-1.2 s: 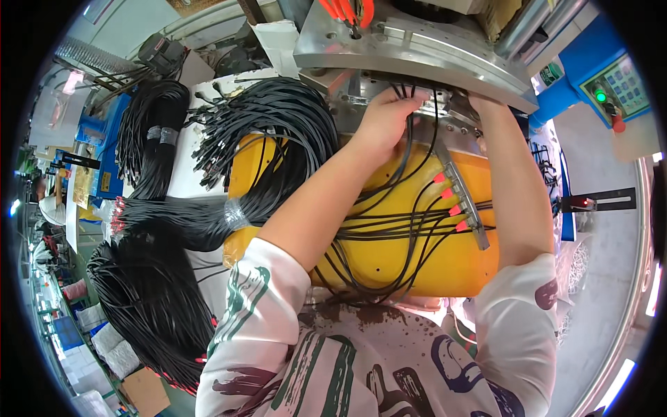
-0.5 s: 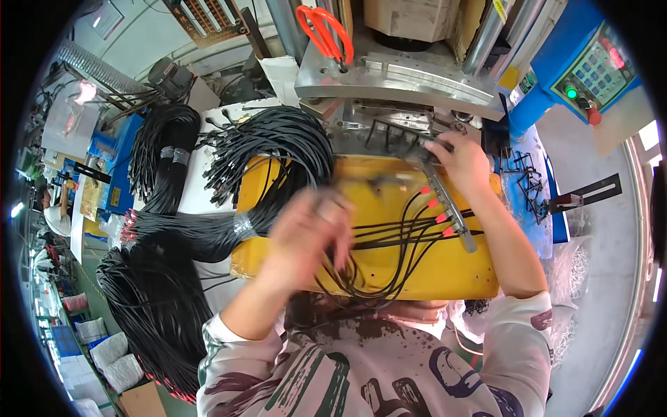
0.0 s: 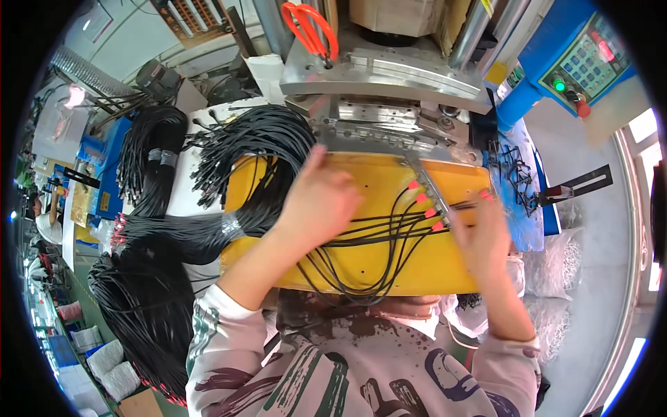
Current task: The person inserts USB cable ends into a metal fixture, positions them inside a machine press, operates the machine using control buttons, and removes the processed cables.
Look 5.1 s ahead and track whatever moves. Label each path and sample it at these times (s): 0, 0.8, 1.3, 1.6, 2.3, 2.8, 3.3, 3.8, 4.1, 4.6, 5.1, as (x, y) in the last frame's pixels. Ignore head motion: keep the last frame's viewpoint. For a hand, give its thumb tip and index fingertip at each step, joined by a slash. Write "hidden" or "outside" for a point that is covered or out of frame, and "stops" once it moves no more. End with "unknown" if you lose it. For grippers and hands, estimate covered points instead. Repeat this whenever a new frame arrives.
bunch of black cables with red plugs: (397, 242) (390, 125) (393, 175) (390, 173) (391, 137) (387, 163) stops
bunch of black cables with red plugs: (386, 228) (386, 228) (386, 228) (386, 228) (386, 228) (386, 228) (386, 228) (386, 228) (422, 212) (389, 249) (379, 256)
left hand: (362, 201)/(352, 191) (414, 162)/(406, 149) (410, 128)/(400, 124) (398, 108)/(371, 84) (405, 185)/(396, 156) (313, 287)/(306, 252) (294, 273)/(278, 242) (328, 284)/(324, 246) (393, 215)/(396, 203) (400, 245)/(398, 238) (422, 201)/(424, 202)
right hand: (468, 202)/(477, 193) (440, 97)/(441, 89) (419, 80)/(425, 70) (392, 87)/(400, 76) (400, 110)/(413, 117) (432, 299)/(426, 272) (449, 281)/(449, 252) (442, 280)/(446, 252) (423, 279)/(430, 260) (466, 216)/(457, 211) (427, 178)/(422, 160)

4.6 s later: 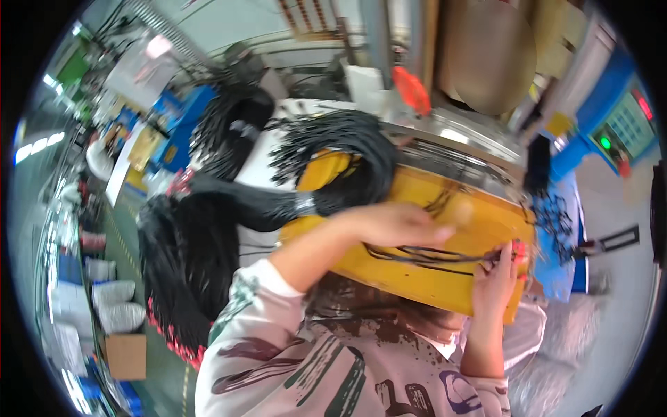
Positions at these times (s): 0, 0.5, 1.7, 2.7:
metal fixture bar: hidden hidden (470, 170) (473, 189)
left hand: (443, 253)/(442, 249) (469, 224)/(470, 226) (463, 219)/(465, 219) (453, 197)/(460, 199)
right hand: (504, 247)/(497, 241) (477, 205)/(476, 188) (480, 207)/(480, 189) (476, 215)/(479, 198)

